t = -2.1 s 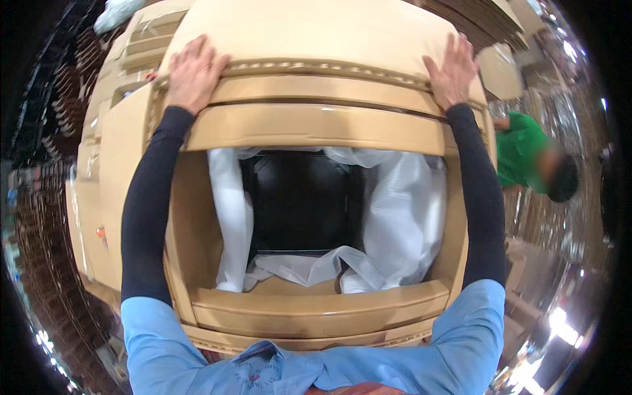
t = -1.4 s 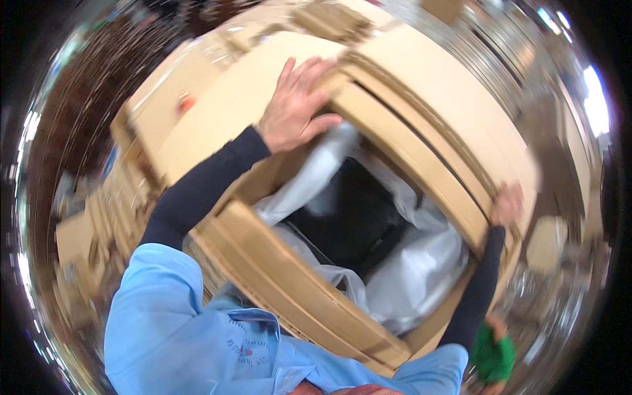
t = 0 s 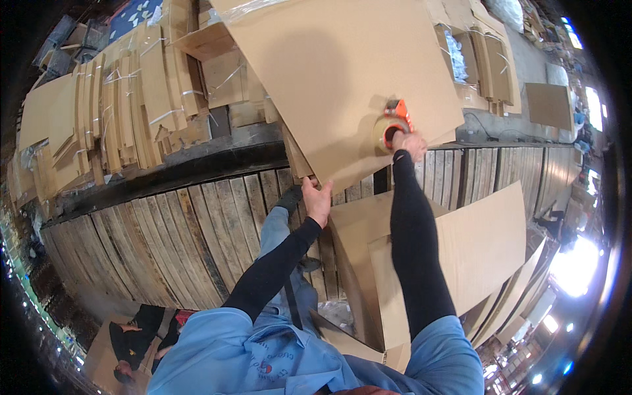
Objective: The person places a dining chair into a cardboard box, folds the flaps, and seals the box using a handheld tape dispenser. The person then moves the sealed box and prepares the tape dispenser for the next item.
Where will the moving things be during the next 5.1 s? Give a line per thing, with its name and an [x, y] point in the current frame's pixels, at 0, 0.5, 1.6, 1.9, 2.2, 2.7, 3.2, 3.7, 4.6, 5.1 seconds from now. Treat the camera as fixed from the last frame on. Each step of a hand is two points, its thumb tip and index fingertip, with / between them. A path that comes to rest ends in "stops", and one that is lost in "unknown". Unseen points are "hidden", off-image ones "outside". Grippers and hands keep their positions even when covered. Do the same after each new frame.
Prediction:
orange tape dispenser with clear tape roll: [392, 128] [514, 136] [411, 380] [422, 369] [421, 370] [423, 377] [432, 371] [431, 378] [419, 376] [423, 369]
flat cardboard sheet: [341, 81] [384, 73] [423, 305] [425, 300] [426, 326] [409, 300] stops
left hand: [331, 179]/[320, 180] [389, 156]/[397, 148] [403, 321]/[404, 312] [384, 328]/[385, 318] [438, 344]/[460, 331] [449, 312]/[457, 293] [385, 376]/[398, 368] [364, 381]/[376, 375] [403, 317]/[415, 302] [367, 261]/[337, 241]
right hand: [404, 135]/[414, 135] [493, 126]/[486, 116] [415, 377]/[419, 371] [426, 368]/[424, 362] [418, 368]/[421, 368] [422, 373]/[425, 373] [429, 356]/[431, 356] [438, 358]/[439, 355] [426, 363]/[429, 364] [422, 361]/[424, 362]

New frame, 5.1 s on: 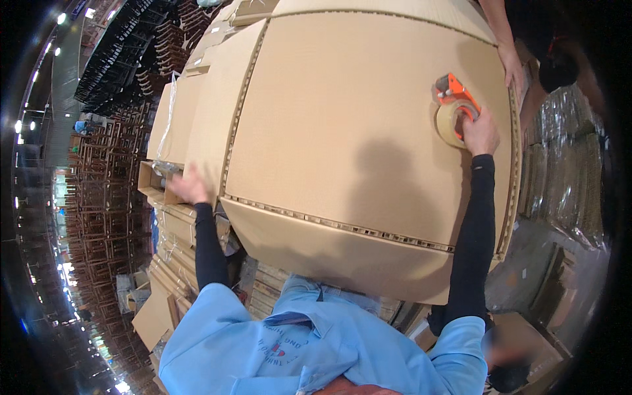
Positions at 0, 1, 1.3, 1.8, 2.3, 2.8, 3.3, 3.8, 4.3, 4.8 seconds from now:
orange tape dispenser with clear tape roll: [455, 113] [450, 128] [519, 270] [519, 290] [510, 311] [454, 312] [461, 295] [454, 166] [411, 355] [365, 392]
large ARTICLE cardboard box: [360, 138] [401, 156] [400, 150] [423, 169] [425, 177] [383, 152] [378, 156] [375, 165] [389, 167] [361, 204]
left hand: [193, 163]/[177, 173] [290, 179]/[292, 178] [279, 177]/[281, 178] [277, 172]/[274, 164] [274, 176]/[273, 168] [340, 141]/[341, 122] [414, 228]/[414, 208] [417, 227]/[421, 217] [423, 230]/[425, 223] [412, 218]/[416, 209]
right hand: [465, 115]/[476, 112] [445, 119]/[455, 118] [507, 253]/[512, 253] [514, 256]/[513, 255] [510, 273]/[515, 270] [452, 288]/[460, 263] [460, 282]/[466, 260] [469, 169]/[481, 169] [412, 354]/[417, 346] [371, 373]/[377, 363]

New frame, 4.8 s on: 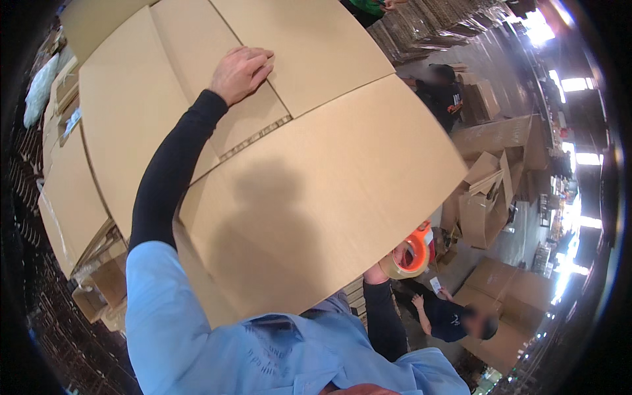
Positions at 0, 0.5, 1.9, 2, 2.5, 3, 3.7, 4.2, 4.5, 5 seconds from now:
orange tape dispenser with clear tape roll: [409, 253] [396, 203] [233, 100] stops
large ARTICLE cardboard box: [232, 114] [227, 80] [209, 85] [207, 89] [206, 93] [234, 83] [239, 86] [248, 87] [261, 84] [265, 87]
left hand: [269, 67]/[267, 61] [275, 75]/[269, 72] [175, 83]/[162, 82] [162, 85]/[147, 88] [133, 104]/[123, 109] outside outside outside/[214, 5] outside/[207, 8] outside/[202, 10]
right hand: [392, 237]/[384, 226] [372, 172]/[362, 161] [310, 9]/[327, 0] [315, 11]/[333, 1] [319, 12]/[337, 3] [314, 17]/[331, 4] outside outside outside [392, 19]/[389, 17]

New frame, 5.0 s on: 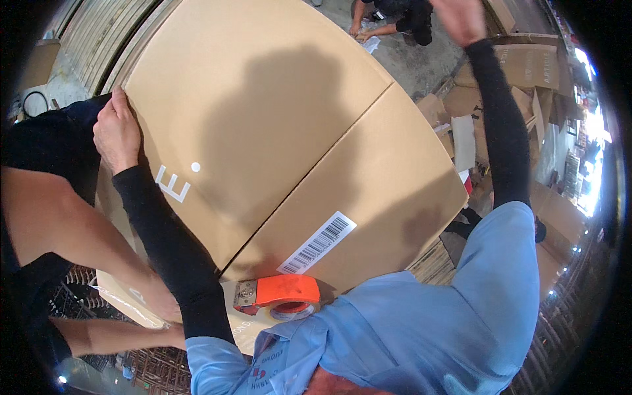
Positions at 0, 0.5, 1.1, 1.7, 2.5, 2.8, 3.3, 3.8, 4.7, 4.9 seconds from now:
orange tape dispenser with clear tape roll: [280, 296] [280, 296] [280, 296] [280, 296] [280, 296] [280, 296] [280, 296] [355, 311] [192, 191] [224, 223]
large ARTICLE cardboard box: [276, 197] [281, 189] [284, 218] [274, 237] [278, 236] [286, 255] [287, 259] [288, 266] stops
left hand: [116, 90]/[119, 103] [111, 94]/[110, 110] [141, 105]/[139, 106] [161, 139]/[155, 134] [253, 275]/[230, 273] [127, 198]/[129, 195] [132, 186]/[138, 183] [140, 178]/[141, 173] [139, 185]/[139, 180] [165, 177]/[151, 173]
right hand: outside [490, 54]/[463, 36] [439, 82]/[439, 44] [167, 86]/[178, 63] [156, 108]/[182, 76] [150, 131]/[171, 98] [340, 316]/[312, 277] [370, 300]/[377, 277] [170, 213]/[154, 187] [208, 234]/[193, 213]

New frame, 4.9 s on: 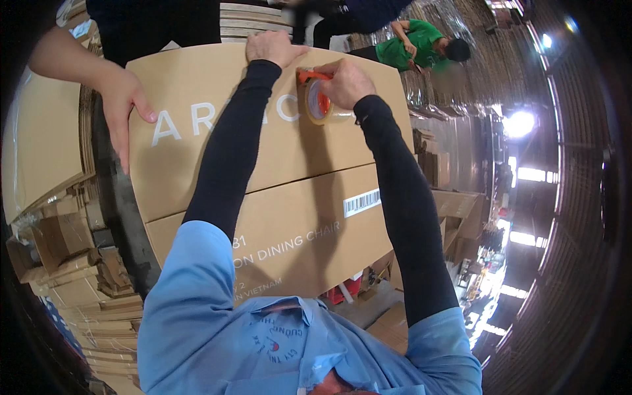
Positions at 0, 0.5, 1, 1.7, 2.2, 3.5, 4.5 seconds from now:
orange tape dispenser with clear tape roll: [316, 94] [329, 150] [319, 154] [351, 268] [345, 306] [403, 219] [137, 219]
left hand: [308, 50]/[281, 42] [314, 63]/[305, 53] [283, 158]/[277, 142] [312, 261]/[330, 237] [303, 296]/[312, 285] [290, 200]/[261, 187] [318, 212]/[285, 186]
right hand: [322, 83]/[316, 71] [328, 140]/[321, 131] [317, 147]/[321, 145] [341, 280]/[341, 271] [340, 325]/[342, 314] [413, 215]/[401, 192] [144, 234]/[144, 219]

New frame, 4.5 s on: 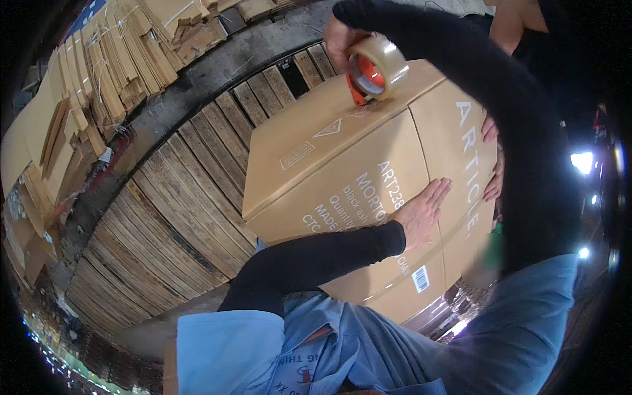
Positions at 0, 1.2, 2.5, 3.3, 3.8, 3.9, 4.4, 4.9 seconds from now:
orange tape dispenser with clear tape roll: [373, 71] [477, 6] [471, 203] [453, 300] [440, 304] [437, 303] [420, 289] [416, 284]
left hand: [429, 237]/[435, 202] [456, 191]/[455, 156] [422, 208]/[426, 178] [410, 267]/[436, 236] [404, 293]/[409, 275] [403, 296]/[406, 277] [402, 299]/[405, 282] [390, 307]/[403, 283]
right hand: [353, 79]/[358, 76] outside [477, 205]/[475, 182] [449, 312]/[454, 306] [436, 314]/[441, 312] [434, 312]/[439, 311] [415, 295]/[422, 296] [412, 294]/[414, 289]

